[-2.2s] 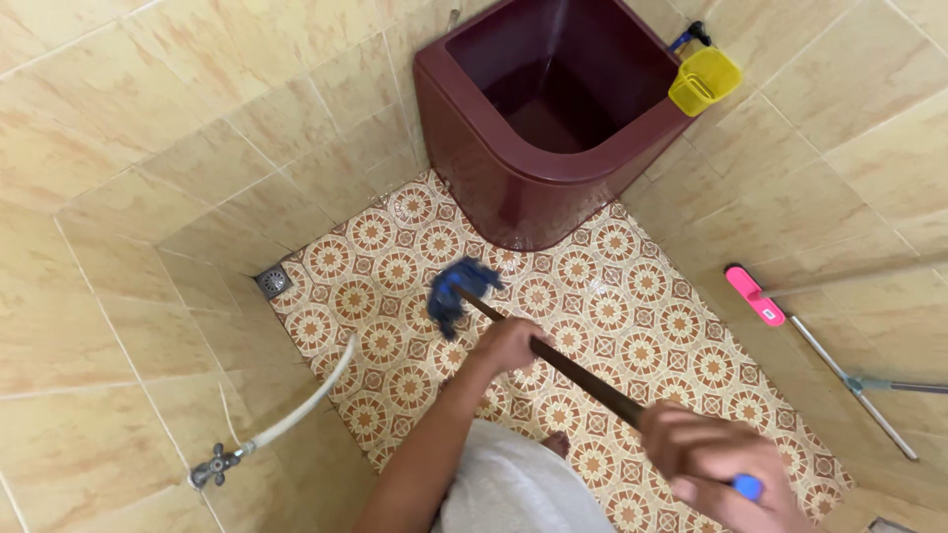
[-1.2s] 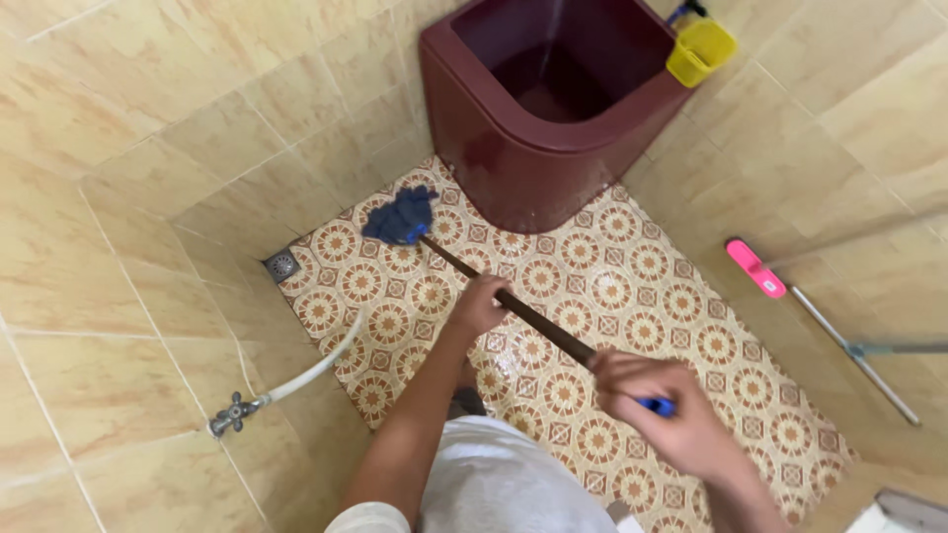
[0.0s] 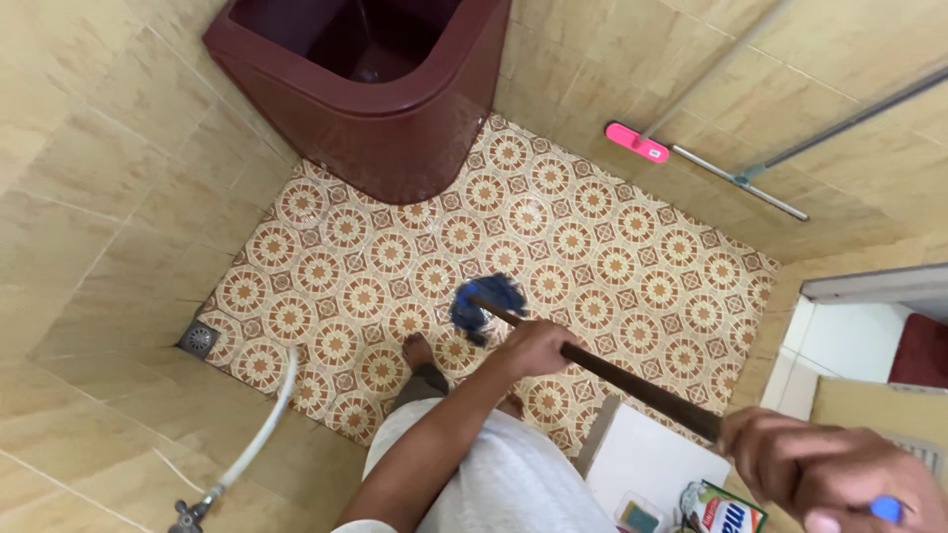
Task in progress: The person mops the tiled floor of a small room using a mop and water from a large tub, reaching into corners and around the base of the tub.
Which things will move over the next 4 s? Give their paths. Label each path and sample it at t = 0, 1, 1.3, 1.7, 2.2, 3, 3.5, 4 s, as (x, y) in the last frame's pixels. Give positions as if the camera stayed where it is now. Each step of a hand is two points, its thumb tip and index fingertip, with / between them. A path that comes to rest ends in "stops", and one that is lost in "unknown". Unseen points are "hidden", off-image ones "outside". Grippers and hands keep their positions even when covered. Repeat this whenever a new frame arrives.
blue string mop with dark brown handle: (575, 354) (399, 246) (499, 290) (639, 403) (639, 383) (404, 225) (393, 238) (578, 335)
left hand: (568, 360)/(579, 361) (404, 260)/(402, 235) (500, 289)/(506, 284) (625, 411)/(634, 408) (629, 392)/(619, 394) (409, 247)/(399, 229) (394, 252)/(392, 236) (573, 343)/(586, 338)
right hand: (824, 519)/(838, 524) (476, 282)/(493, 305) (642, 348)/(648, 378) outside outside (506, 252)/(515, 270) (464, 266)/(480, 296) (767, 427)/(748, 437)

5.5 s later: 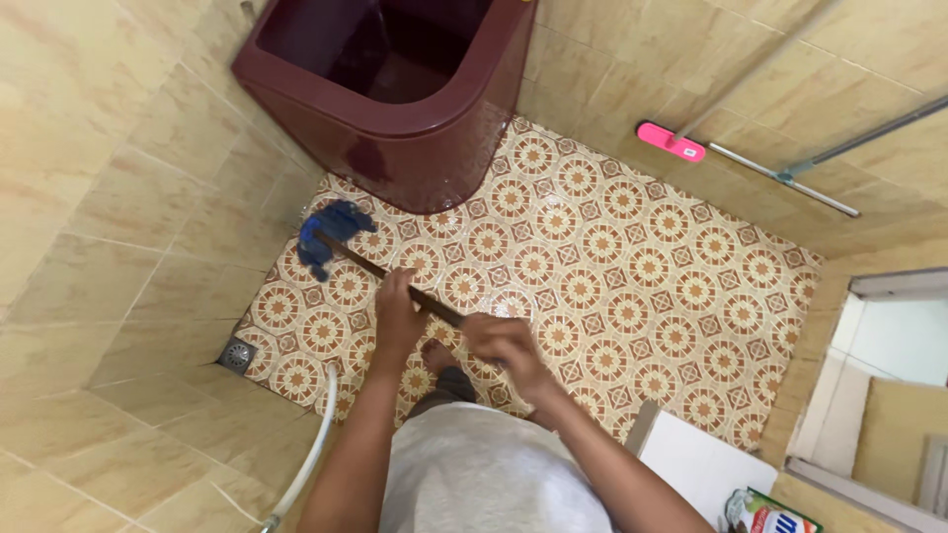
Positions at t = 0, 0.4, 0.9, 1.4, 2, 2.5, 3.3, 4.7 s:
blue string mop with dark brown handle: (421, 299) (404, 311) (590, 387) (669, 468) (552, 336) (429, 286) (628, 388) (478, 293)
left hand: (432, 298)/(412, 275) (413, 313)/(401, 287) (584, 370)/(586, 370) (672, 460)/(638, 455) (543, 329)/(538, 326) (433, 296)/(426, 266) (625, 373)/(614, 382) (471, 302)/(468, 292)
right hand: (487, 348)/(478, 358) (467, 370)/(479, 386) outside outside (818, 488)/(770, 515) (492, 325)/(488, 357) outside (625, 344)/(631, 367)

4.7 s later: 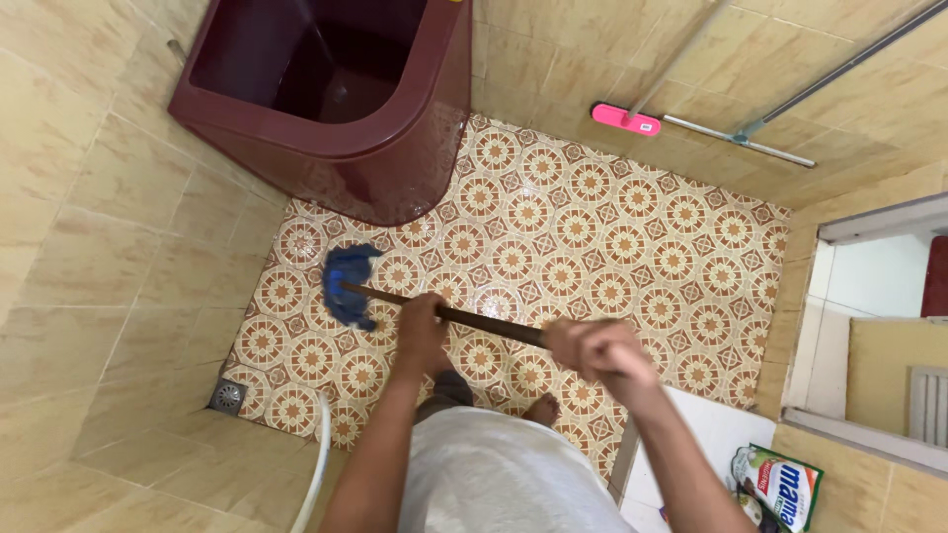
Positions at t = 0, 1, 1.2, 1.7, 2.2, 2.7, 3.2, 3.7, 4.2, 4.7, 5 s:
blue string mop with dark brown handle: (450, 314) (551, 353) (600, 374) (673, 391) (577, 346) (405, 298) (416, 300) (599, 377) (618, 388) (467, 324) (397, 328)
left hand: (448, 319)/(444, 309) (559, 327)/(564, 333) (608, 343)/(612, 348) (689, 380)/(646, 389) (572, 346)/(572, 343) (410, 303)/(400, 286) (424, 303)/(413, 283) (601, 365)/(602, 371) (610, 396)/(613, 394) (464, 327)/(462, 319) (399, 320)/(388, 304)
right hand: (597, 353)/(606, 375) (706, 479)/(720, 490) outside outside (841, 470)/(830, 476) (486, 333)/(483, 351) (534, 356)/(557, 383) outside unknown

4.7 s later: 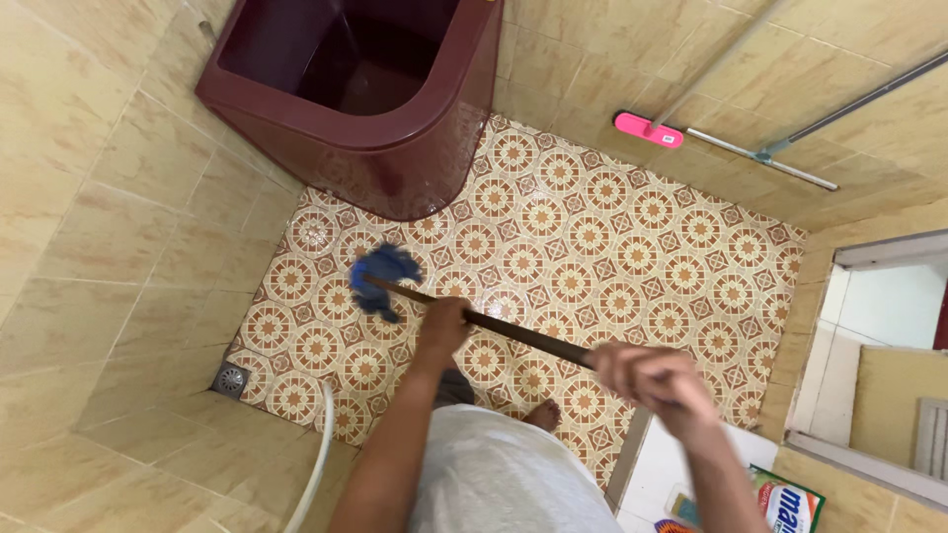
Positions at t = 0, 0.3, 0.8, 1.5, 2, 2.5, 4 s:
blue string mop with dark brown handle: (477, 318) (406, 318) (448, 328) (628, 436) (580, 375) (415, 297) (637, 450)
left hand: (472, 322)/(470, 314) (407, 310)/(397, 293) (455, 316)/(456, 309) (645, 435)/(622, 441) (568, 378)/(588, 371) (422, 301)/(414, 284) (651, 446)/(616, 444)
right hand: (653, 373)/(654, 407) (478, 343)/(472, 370) (600, 359)/(603, 413) outside outside (503, 361)/(518, 380) outside

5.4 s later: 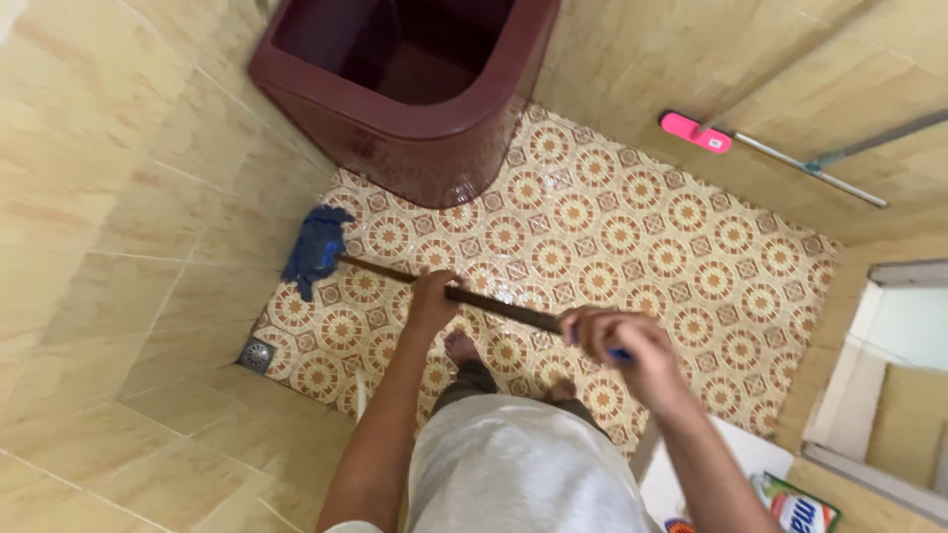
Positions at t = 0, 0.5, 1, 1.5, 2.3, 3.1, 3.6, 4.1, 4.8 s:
blue string mop with dark brown handle: (461, 296) (675, 381) (773, 425) (649, 339) (485, 265) (694, 309) (718, 335) (520, 280) (603, 280)
left hand: (468, 292)/(461, 287) (665, 373)/(665, 374) (771, 416)/(727, 422) (630, 336)/(632, 332) (485, 265)/(480, 265) (699, 313)/(677, 312) (703, 344)/(698, 342) (503, 287)/(505, 281) (602, 277)/(591, 290)
right hand: (613, 313)/(610, 363) outside outside outside/(926, 505) (623, 307)/(622, 347) (714, 437)/(742, 465) outside (690, 329)/(673, 365) (845, 318)/(824, 382)

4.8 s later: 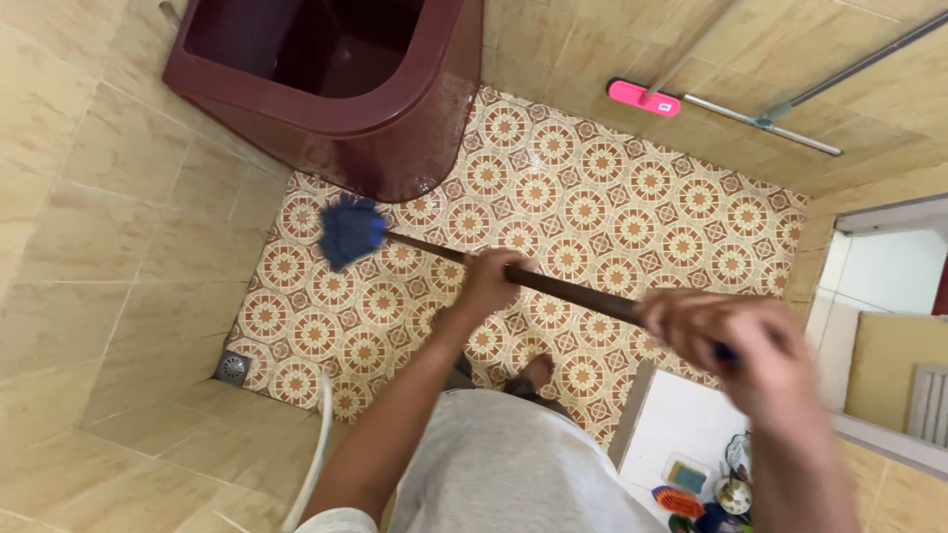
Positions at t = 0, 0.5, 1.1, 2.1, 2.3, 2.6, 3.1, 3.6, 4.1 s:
blue string mop with dark brown handle: (520, 277) (703, 367) (661, 375) (407, 313) (459, 309) (535, 314) (607, 349) (563, 349) (405, 300)
left hand: (534, 268)/(526, 283) (710, 357)/(673, 370) (652, 371)/(648, 370) (425, 302)/(422, 298) (484, 288)/(483, 291) (567, 292)/(566, 294) (635, 349)/(611, 349) (573, 356)/(570, 349) (421, 303)/(420, 290)
right hand: (731, 306)/(722, 372) outside/(852, 530) outside (514, 351)/(502, 375) (585, 402)/(573, 422) (544, 491)/(562, 497) outside (856, 507)/(788, 509) (548, 293)/(507, 318)

